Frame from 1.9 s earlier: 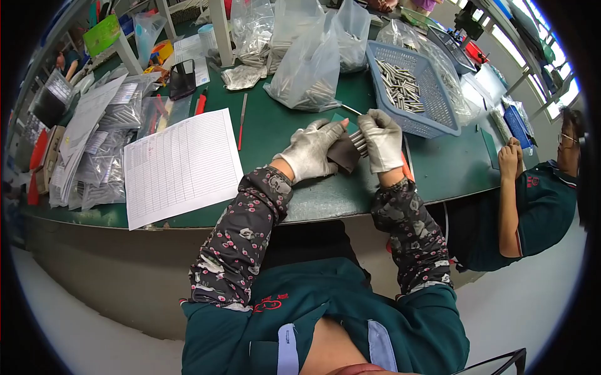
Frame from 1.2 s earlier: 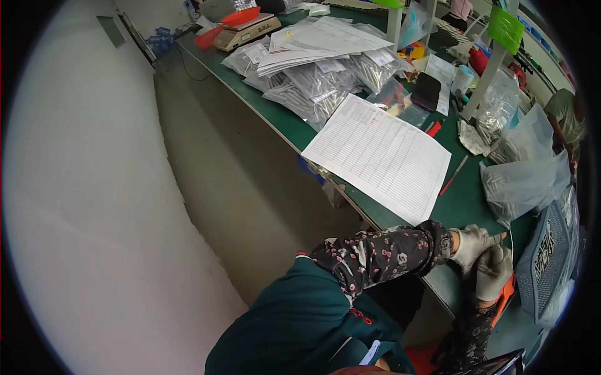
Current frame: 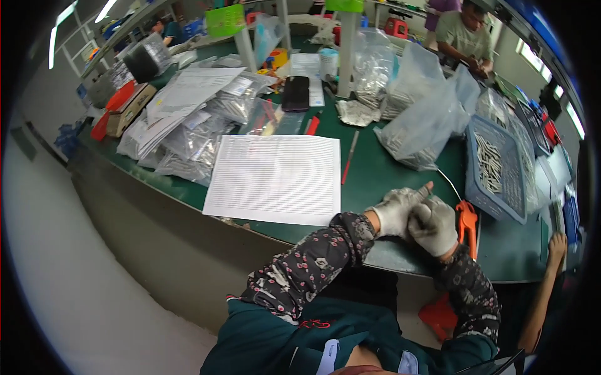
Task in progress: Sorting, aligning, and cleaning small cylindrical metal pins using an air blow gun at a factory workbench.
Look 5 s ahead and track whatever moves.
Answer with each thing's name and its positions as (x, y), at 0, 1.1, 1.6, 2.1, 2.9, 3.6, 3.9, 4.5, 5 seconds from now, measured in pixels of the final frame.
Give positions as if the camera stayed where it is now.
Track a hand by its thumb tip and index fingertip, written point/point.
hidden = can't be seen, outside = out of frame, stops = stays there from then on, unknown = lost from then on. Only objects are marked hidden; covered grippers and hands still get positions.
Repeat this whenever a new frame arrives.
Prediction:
bundle of metal pins: hidden hidden hidden hidden hidden (456, 212) (433, 213) (416, 225) (396, 219)
brown sanding block: hidden hidden hidden hidden (419, 223) (421, 211) (425, 212) (436, 216) (436, 216)
left hand: (410, 240)/(425, 181) (405, 244)/(427, 182) (408, 246)/(427, 182) (408, 242)/(425, 178) (409, 238)/(424, 174) (413, 226)/(429, 177) (446, 215)/(445, 203) (418, 244)/(424, 182) (410, 250)/(412, 202)
right hand: (413, 217)/(416, 214) (412, 212)/(418, 212) (411, 215)/(418, 217) (413, 210)/(420, 212) (425, 190)/(431, 193) (469, 192)/(462, 200) (430, 197)/(416, 195) (417, 199)/(411, 205) (400, 198)/(393, 196)

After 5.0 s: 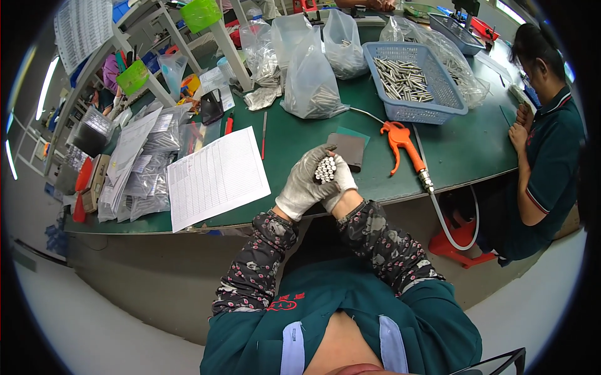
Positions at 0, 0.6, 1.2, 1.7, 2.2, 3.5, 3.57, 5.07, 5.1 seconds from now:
bundle of metal pins: (325, 170) (326, 168) (327, 171) (328, 169) (327, 168) (330, 179) (337, 183) hidden hidden
left hand: (343, 190)/(329, 148) (346, 183)/(330, 149) (343, 195)/(329, 150) (344, 188)/(327, 149) (340, 187)/(325, 150) (308, 149)/(316, 142) (303, 149)/(305, 138) (353, 178)/(345, 145) (354, 178)/(346, 144)
right hand: (326, 151)/(318, 152) (325, 152)/(318, 153) (329, 152)/(322, 154) (329, 152)/(320, 154) (332, 153)/(316, 153) (330, 155)/(326, 160) (335, 152)/(333, 162) (337, 151)/(343, 149) (337, 151)/(344, 150)

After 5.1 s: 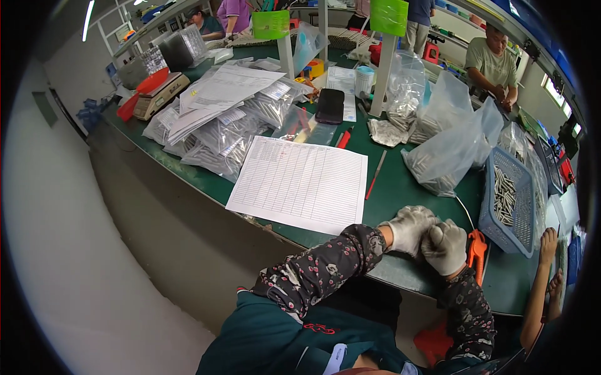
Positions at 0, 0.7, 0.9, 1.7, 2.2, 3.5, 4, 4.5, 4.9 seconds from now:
right hand: (428, 230)/(435, 233) (425, 232)/(432, 233) (426, 231)/(434, 233) (418, 237)/(425, 238) (424, 232)/(430, 230) (425, 230)/(432, 232) (424, 233)/(431, 237) (416, 243)/(424, 242) (431, 222)/(438, 223)

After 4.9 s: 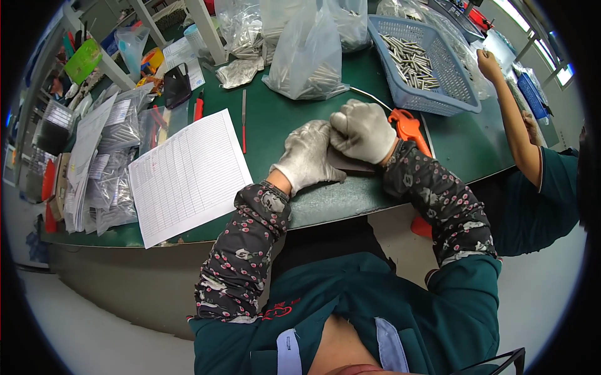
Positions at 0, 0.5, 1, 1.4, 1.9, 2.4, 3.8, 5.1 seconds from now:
bundle of metal pins: hidden hidden hidden (375, 130) (359, 134) hidden (357, 132) (358, 133)
brown sanding block: (349, 163) (345, 168) (343, 160) (324, 125) stops
left hand: (339, 179)/(331, 134) (339, 178)/(327, 132) (338, 175)/(329, 131) (319, 147)/(304, 101) (317, 140)/(310, 103) (391, 145)/(383, 119) (351, 118)/(350, 112) (374, 153)/(359, 123)
right hand: (333, 132)/(342, 129) (330, 137)/(340, 136) (332, 126)/(339, 125) (379, 102)/(374, 112) (361, 111)/(359, 120) (365, 116)/(357, 115) (359, 113)/(353, 110) (356, 110)/(353, 119)

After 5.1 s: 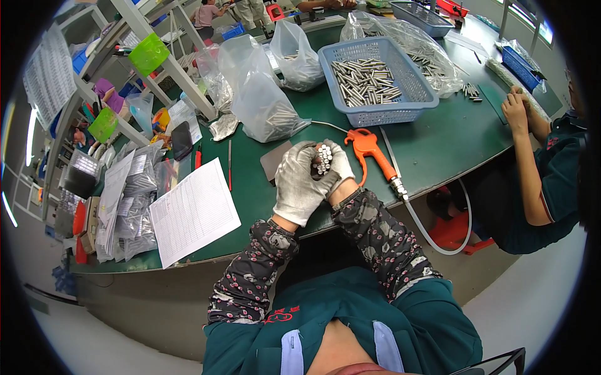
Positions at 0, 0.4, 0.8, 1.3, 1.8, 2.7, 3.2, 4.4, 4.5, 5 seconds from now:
bundle of metal pins: (323, 158) (322, 159) (327, 158) (238, 71) hidden hidden hidden hidden hidden hidden
left hand: (335, 173)/(315, 149) (337, 164)/(317, 139) (251, 119)/(247, 101) (229, 104)/(236, 102) (229, 105)/(236, 99) (202, 91)/(205, 86) (215, 102)/(226, 74) (280, 191)/(282, 165) stops
right hand: (324, 138)/(320, 146) (319, 138)/(314, 141) (315, 127)/(320, 141) (221, 49)/(224, 59) (251, 97)/(265, 92) (290, 51)/(288, 48) (357, 228)/(338, 216) (360, 112)/(374, 100) (364, 122)/(373, 104) (367, 113)/(367, 104)

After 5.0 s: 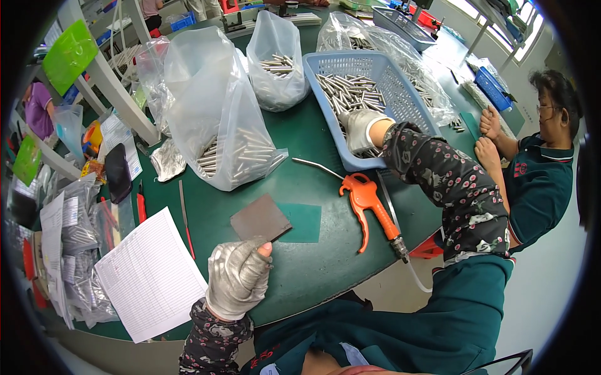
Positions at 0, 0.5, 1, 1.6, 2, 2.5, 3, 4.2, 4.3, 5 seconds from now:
handful of loose metal pins: hidden hidden (370, 93) (269, 273) (286, 271) (292, 260) (293, 260) (308, 256) (310, 256) (298, 256)
left hand: (264, 260)/(276, 241) (266, 258)/(272, 239) (257, 246)/(259, 229) (280, 292)/(243, 241) (293, 287)/(261, 237) (293, 281)/(276, 249) (295, 283)/(278, 257) (287, 263)/(287, 249) (287, 264)/(289, 250) (293, 268)/(283, 248)
right hand: (352, 143)/(349, 129) (359, 136)/(351, 127) (370, 105)/(366, 89) (278, 268)/(271, 261) (308, 275)/(280, 265) (315, 269)/(304, 240) (309, 265)/(299, 234) (324, 273)/(314, 257) (323, 271)/(315, 250) (307, 267)/(302, 236)

